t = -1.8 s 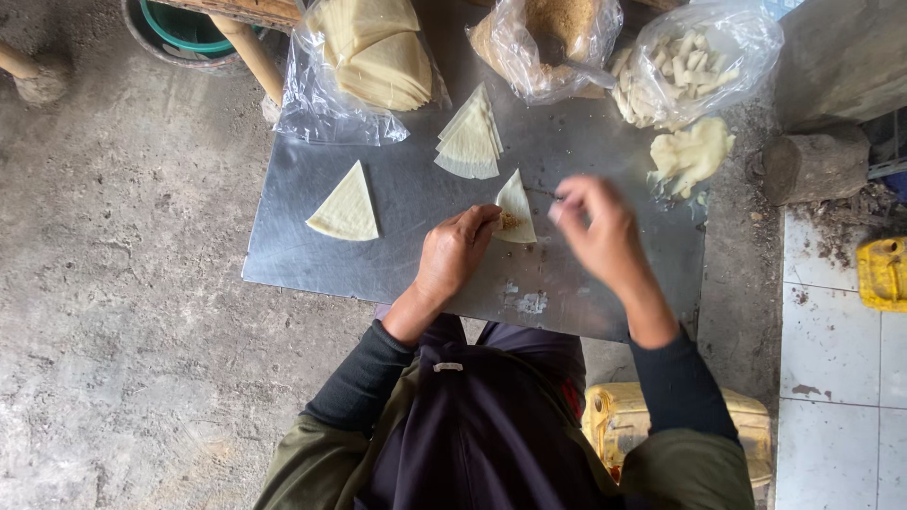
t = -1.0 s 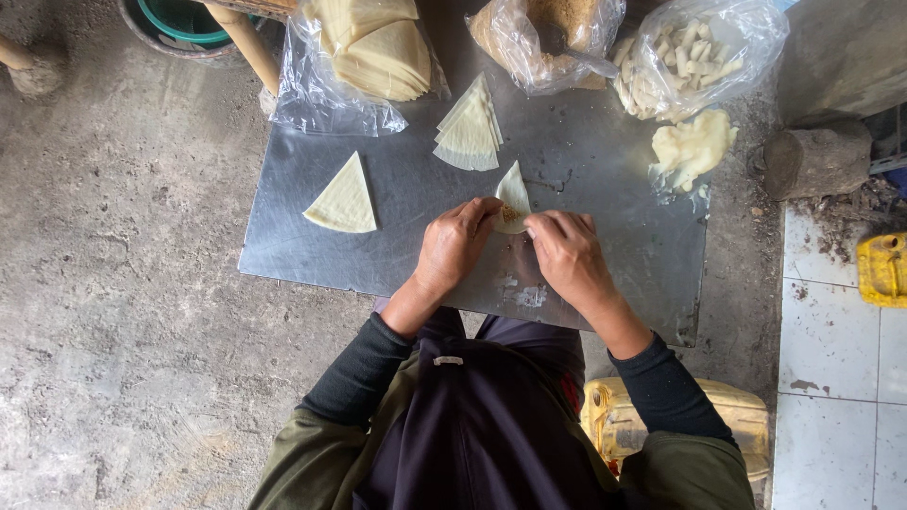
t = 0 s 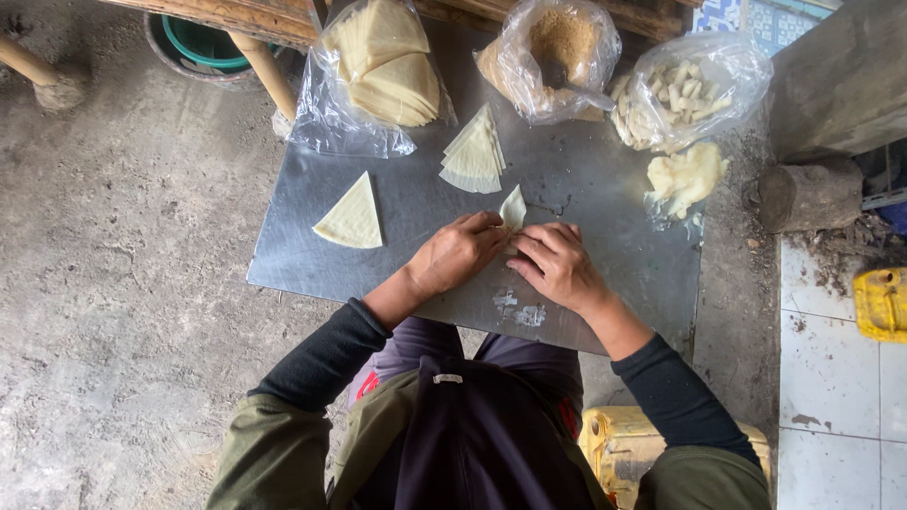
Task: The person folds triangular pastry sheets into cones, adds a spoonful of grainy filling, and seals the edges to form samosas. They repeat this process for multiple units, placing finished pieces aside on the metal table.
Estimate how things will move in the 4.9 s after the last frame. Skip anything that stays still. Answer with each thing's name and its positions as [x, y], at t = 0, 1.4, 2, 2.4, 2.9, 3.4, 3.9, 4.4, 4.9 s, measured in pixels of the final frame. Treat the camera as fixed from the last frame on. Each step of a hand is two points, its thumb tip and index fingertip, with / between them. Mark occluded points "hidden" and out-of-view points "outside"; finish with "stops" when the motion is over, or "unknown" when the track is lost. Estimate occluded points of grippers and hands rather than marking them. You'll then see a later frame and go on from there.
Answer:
triangular pastry sheet: [513, 214] [512, 214] [510, 213] [510, 212] [511, 210] [510, 209] [502, 225] [510, 204] [672, 137]
left hand: [499, 245]/[503, 231] [501, 249]/[498, 232] [494, 228]/[493, 221] [498, 225]/[491, 219] [501, 219]/[496, 214] [500, 221]/[498, 208] [495, 219]/[489, 216] [450, 171]/[434, 168] [456, 175]/[441, 168]
right hand: [514, 261]/[515, 242] [507, 245]/[512, 239] [506, 237]/[511, 232] [508, 232]/[516, 228] [511, 230]/[517, 222] [515, 223]/[521, 216] [498, 261]/[515, 219] [503, 220]/[516, 181] [653, 122]/[661, 113]

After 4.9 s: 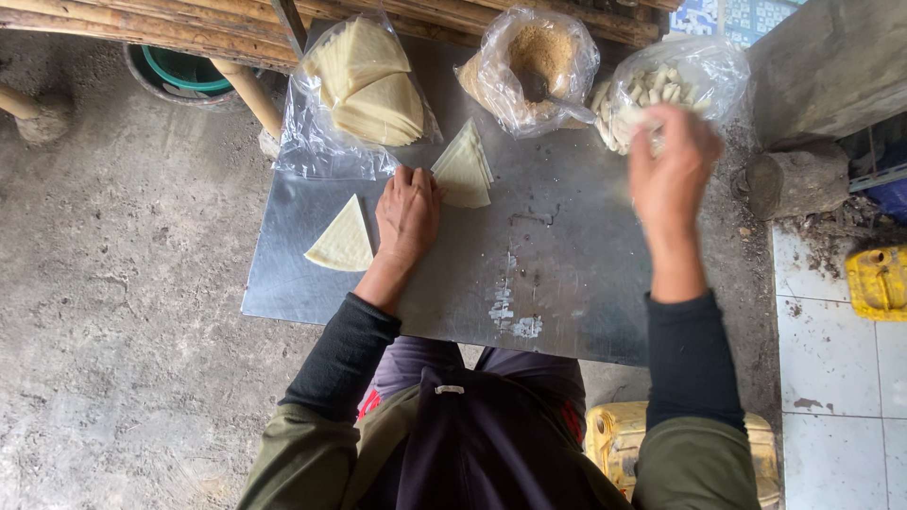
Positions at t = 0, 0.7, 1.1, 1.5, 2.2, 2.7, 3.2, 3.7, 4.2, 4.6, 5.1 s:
triangular pastry sheet: [461, 169] [461, 169] [478, 166] [555, 174] [496, 233] stops
metal spoon: [563, 103] [563, 103] [563, 103] [563, 103] [563, 103] [572, 95] [613, 110] [550, 241] [545, 245] [544, 243] [587, 195]
left hand: [445, 188]/[430, 182] [447, 164]/[433, 164] [448, 166]/[446, 163] [450, 175]/[447, 170] [479, 231]/[475, 226] [475, 247]/[470, 239] stops
right hand: [637, 125]/[643, 115] [439, 196]/[449, 179] [479, 144]/[478, 144] [559, 148]/[557, 145] [551, 184]/[570, 174] [590, 84]/[585, 82] [654, 122]/[648, 116] [592, 246]/[578, 240] [583, 256]/[570, 250] [584, 258]/[572, 251] [650, 199]/[640, 199]

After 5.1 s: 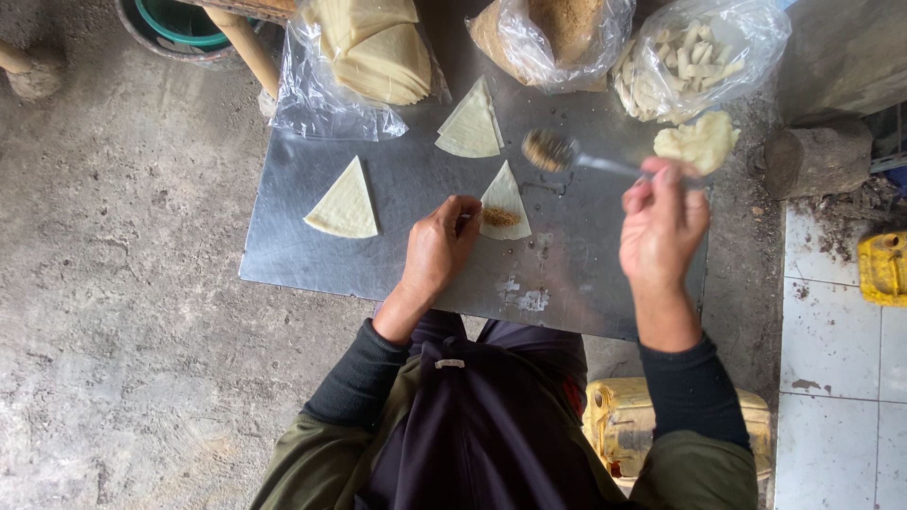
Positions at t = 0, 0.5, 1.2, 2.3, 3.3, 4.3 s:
metal spoon: [602, 164] [588, 55] stops
left hand: [477, 215]/[473, 204] [478, 212]/[476, 203] [477, 215]/[476, 203] [492, 219]/[491, 205] [489, 223]/[493, 209] [491, 232]/[492, 212]
right hand: [669, 171]/[658, 170] [592, 35]/[594, 18] [518, 229]/[520, 224] [533, 221]/[526, 207] [510, 224]/[506, 209] [505, 217]/[506, 209]

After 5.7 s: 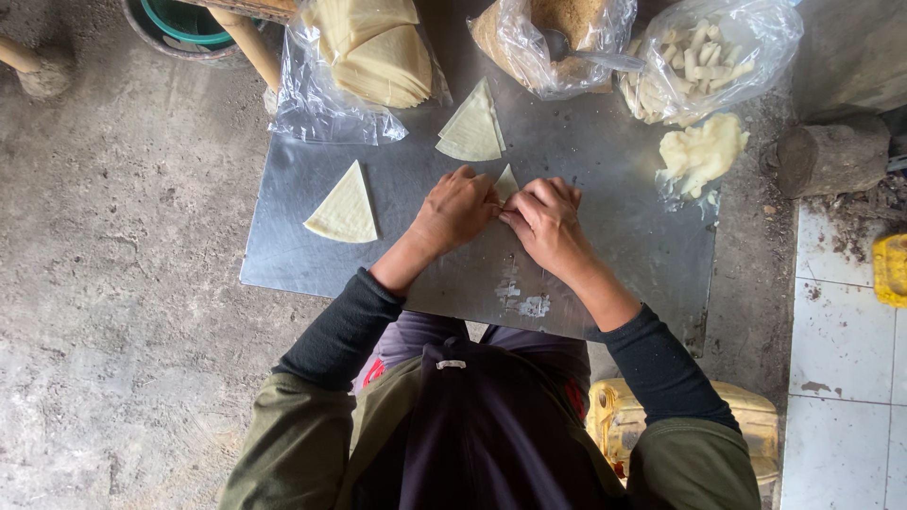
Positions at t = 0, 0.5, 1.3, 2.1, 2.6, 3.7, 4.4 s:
left hand: [495, 205]/[489, 201] [494, 201]/[484, 192] [495, 203]/[487, 190] [495, 197]/[488, 188] [472, 160]/[466, 145] [451, 130]/[438, 131] [451, 137]/[442, 131]
right hand: [501, 216]/[508, 212] [501, 212]/[507, 207] [509, 203]/[511, 191] [509, 202]/[512, 196] [494, 205]/[520, 159] [728, 45]/[755, 17] [466, 155]/[466, 144]

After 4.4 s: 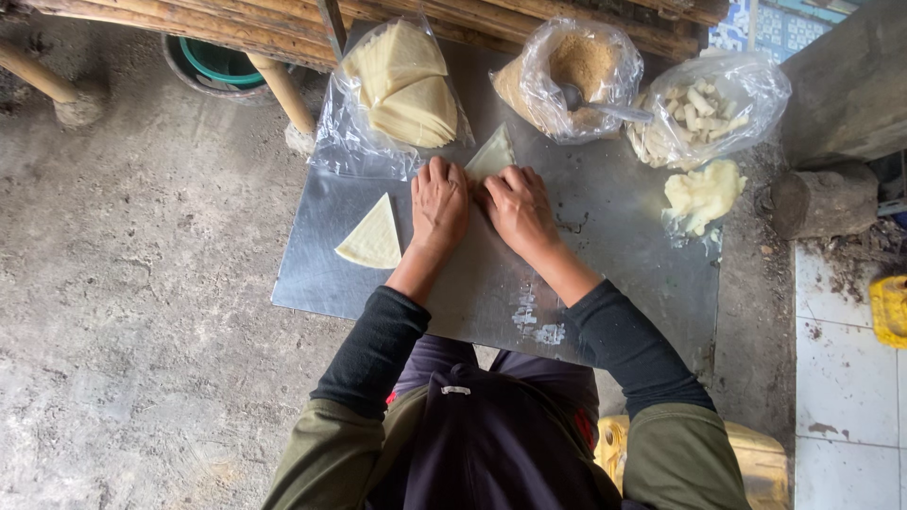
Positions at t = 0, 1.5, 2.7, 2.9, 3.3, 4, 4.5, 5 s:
triangular pastry sheet: [492, 156] [517, 242] stops
metal spoon: [604, 108] [604, 108] [590, 220] [574, 255] [554, 259] [636, 178] [601, 105] [601, 105]
left hand: [468, 174]/[460, 168] [499, 252]/[489, 230] [485, 243]/[480, 235] [485, 248]/[480, 240] [485, 249]/[480, 239] [483, 247]/[482, 240] [488, 250]/[487, 240] [494, 260]/[496, 247]
right hand: [482, 190]/[483, 181] [633, 140]/[659, 129] [653, 223]/[644, 222] [620, 259]/[606, 253] [588, 284]/[582, 272] [677, 214]/[664, 204] [629, 99]/[646, 78] [533, 272]/[532, 262]

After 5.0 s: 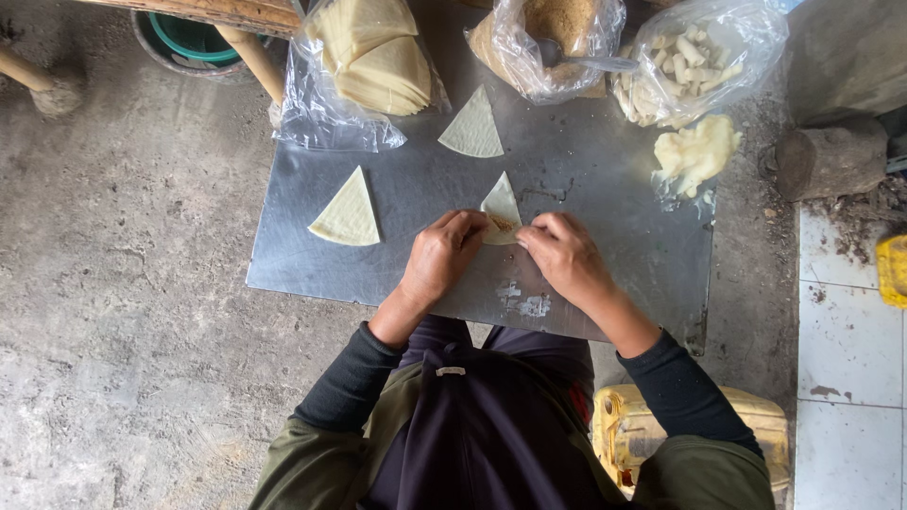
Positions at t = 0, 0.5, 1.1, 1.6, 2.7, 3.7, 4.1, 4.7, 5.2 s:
left hand: [481, 233]/[483, 220] [486, 234]/[487, 223] [482, 232]/[483, 221] [484, 226]/[486, 215] [492, 241]/[499, 226] [484, 231]/[491, 215] [493, 225]/[493, 214] [490, 236]/[486, 221] [493, 214]/[486, 209]
right hand: [522, 245]/[521, 233] [524, 240]/[523, 230] [521, 238]/[519, 223] [527, 219]/[521, 208] [503, 237]/[502, 221] [502, 236]/[503, 225] [509, 224]/[509, 218] [499, 226]/[503, 223] [503, 222]/[506, 216]

